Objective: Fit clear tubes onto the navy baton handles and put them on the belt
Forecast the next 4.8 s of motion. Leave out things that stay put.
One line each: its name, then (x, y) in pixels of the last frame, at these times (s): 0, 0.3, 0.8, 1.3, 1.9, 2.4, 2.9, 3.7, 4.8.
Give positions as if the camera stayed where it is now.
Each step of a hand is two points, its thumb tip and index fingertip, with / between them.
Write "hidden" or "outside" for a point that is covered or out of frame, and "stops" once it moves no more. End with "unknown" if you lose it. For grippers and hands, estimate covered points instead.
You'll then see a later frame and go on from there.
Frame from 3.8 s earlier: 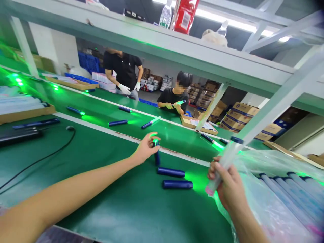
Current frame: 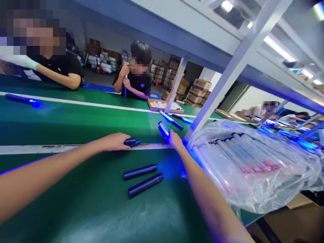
clear tube with navy cap: (164, 131) (176, 167) (163, 160) (189, 149) (190, 161) (192, 157) (195, 156) (194, 157) (208, 173)
navy baton handle: (130, 142) (146, 165) (158, 171) (143, 190) (157, 200) (157, 202) (161, 201) (161, 203) hidden
navy baton handle: (140, 172) (140, 172) (159, 190) (169, 174) stops
navy baton handle: (136, 144) (138, 176) (159, 161) (159, 168) stops
left hand: (129, 153)/(128, 148) (147, 172)/(143, 168) (168, 189)/(159, 168) (154, 180)/(152, 180) (161, 199)/(164, 193) (163, 202)/(165, 188) (166, 203)/(167, 189) (165, 205)/(167, 192) (181, 219)/(184, 211)
right hand: (165, 143)/(168, 139) (181, 181)/(182, 174) (170, 176)/(171, 169) (191, 149)/(188, 148) (193, 156)/(190, 156) (192, 157)/(189, 154) (187, 156)/(190, 156) (183, 155)/(188, 159) (188, 177)/(189, 171)

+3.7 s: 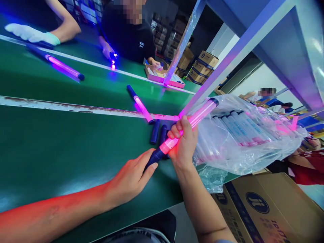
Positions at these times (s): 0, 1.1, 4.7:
clear tube with navy cap: (189, 126) (206, 136) (141, 67)
navy baton handle: (151, 161) hidden (143, 86)
left hand: (156, 162)/(158, 152) (176, 171)/(178, 165) (137, 146)/(144, 136)
right hand: (183, 116)/(186, 122) (209, 113)/(208, 109) (263, 106)/(257, 106)

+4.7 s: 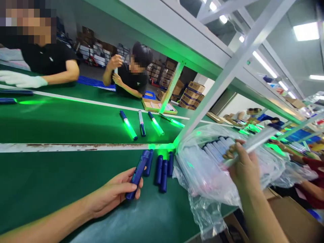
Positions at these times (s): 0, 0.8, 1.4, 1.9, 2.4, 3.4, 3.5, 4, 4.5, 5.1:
navy baton handle: (149, 163) (149, 163) (149, 163) (149, 163) (149, 163) (157, 164) (160, 176) (157, 181) (158, 186) (163, 185)
clear tube with navy cap: (251, 146) (178, 154) (183, 153) (198, 182) (194, 175) (139, 120) stops
navy baton handle: (138, 175) (155, 180) (150, 189) (153, 198) (144, 167) (135, 132) stops
clear tube with navy cap: hidden hidden hidden hidden hidden (230, 146) (203, 152) (191, 149) (204, 153) (201, 155)
navy baton handle: hidden hidden hidden hidden hidden hidden hidden (81, 132) (81, 132) (121, 143)
left hand: (138, 184)/(144, 172) (153, 184)/(155, 187) (153, 185)/(157, 195) (171, 221)/(175, 194) (179, 203)/(178, 200) (160, 167)/(161, 160) (162, 179)/(162, 166) (162, 181)/(164, 174) (154, 172)/(158, 166) (122, 150)/(124, 146)
right hand: (230, 145)/(229, 142) (181, 145)/(177, 147) (178, 149)/(176, 151) (221, 175)/(206, 165) (193, 169)/(191, 157) (221, 146)/(220, 142) (205, 146)/(202, 148) (191, 143)/(189, 148) (191, 155)/(188, 155) (191, 157)/(189, 157)

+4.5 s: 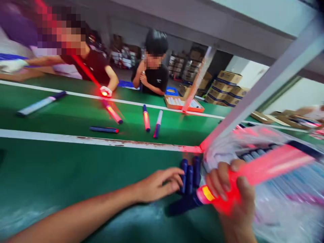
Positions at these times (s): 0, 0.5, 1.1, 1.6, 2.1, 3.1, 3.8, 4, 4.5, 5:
navy baton handle: (183, 205) (192, 208) (183, 205) hidden hidden (170, 136) stops
clear tube with navy cap: (256, 172) (246, 171) (225, 171) (228, 184) (232, 204) (179, 124) stops
navy baton handle: (104, 130) (142, 141) (170, 172) (170, 172) (170, 172) (167, 172) (171, 200) (171, 200) (173, 205) hidden
clear tube with navy cap: hidden hidden hidden hidden hidden (278, 151) (210, 153) (207, 149) (226, 173) hidden
left hand: (176, 178)/(180, 170) (143, 147)/(145, 142) (188, 208)/(192, 193) outside/(210, 239) unknown
right hand: (233, 172)/(226, 169) (231, 173)/(227, 172) (227, 172)/(219, 166) unknown

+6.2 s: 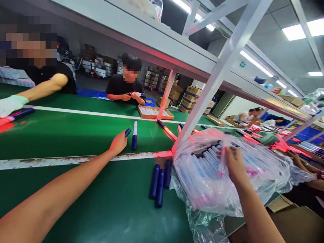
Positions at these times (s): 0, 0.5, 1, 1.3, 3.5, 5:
navy baton handle: (126, 135) (154, 195) (153, 199) (152, 200) (137, 144) (137, 144)
clear tube with navy cap: (224, 155) (186, 159) (185, 159) (184, 161) (144, 132) (144, 132)
navy baton handle: hidden hidden hidden hidden (94, 143) (141, 197)
clear tube with navy cap: hidden hidden hidden hidden (215, 162) (175, 156)
left hand: (131, 136)/(129, 133) (158, 196)/(161, 185) (159, 197)/(162, 202) (156, 200)/(161, 197) (97, 144)/(99, 137) (148, 195)/(150, 183)
right hand: (225, 149)/(224, 150) (198, 148)/(190, 145) (197, 149)/(186, 146) (194, 153)/(183, 149) (198, 154)/(191, 150) (166, 155)/(163, 153)

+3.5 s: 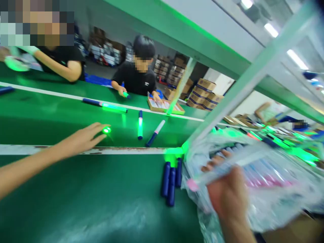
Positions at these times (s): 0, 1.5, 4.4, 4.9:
navy baton handle: (103, 132) (152, 196) (129, 136) (129, 136)
clear tube with navy cap: (230, 165) (183, 153) (134, 119) (134, 119)
navy baton handle: hidden (49, 125) (49, 125) (116, 135)
left hand: (106, 134)/(108, 127) (160, 195)/(162, 181) (115, 122)/(111, 118) (120, 133)/(117, 129)
right hand: (229, 161)/(215, 154) (186, 157)/(181, 154) unknown

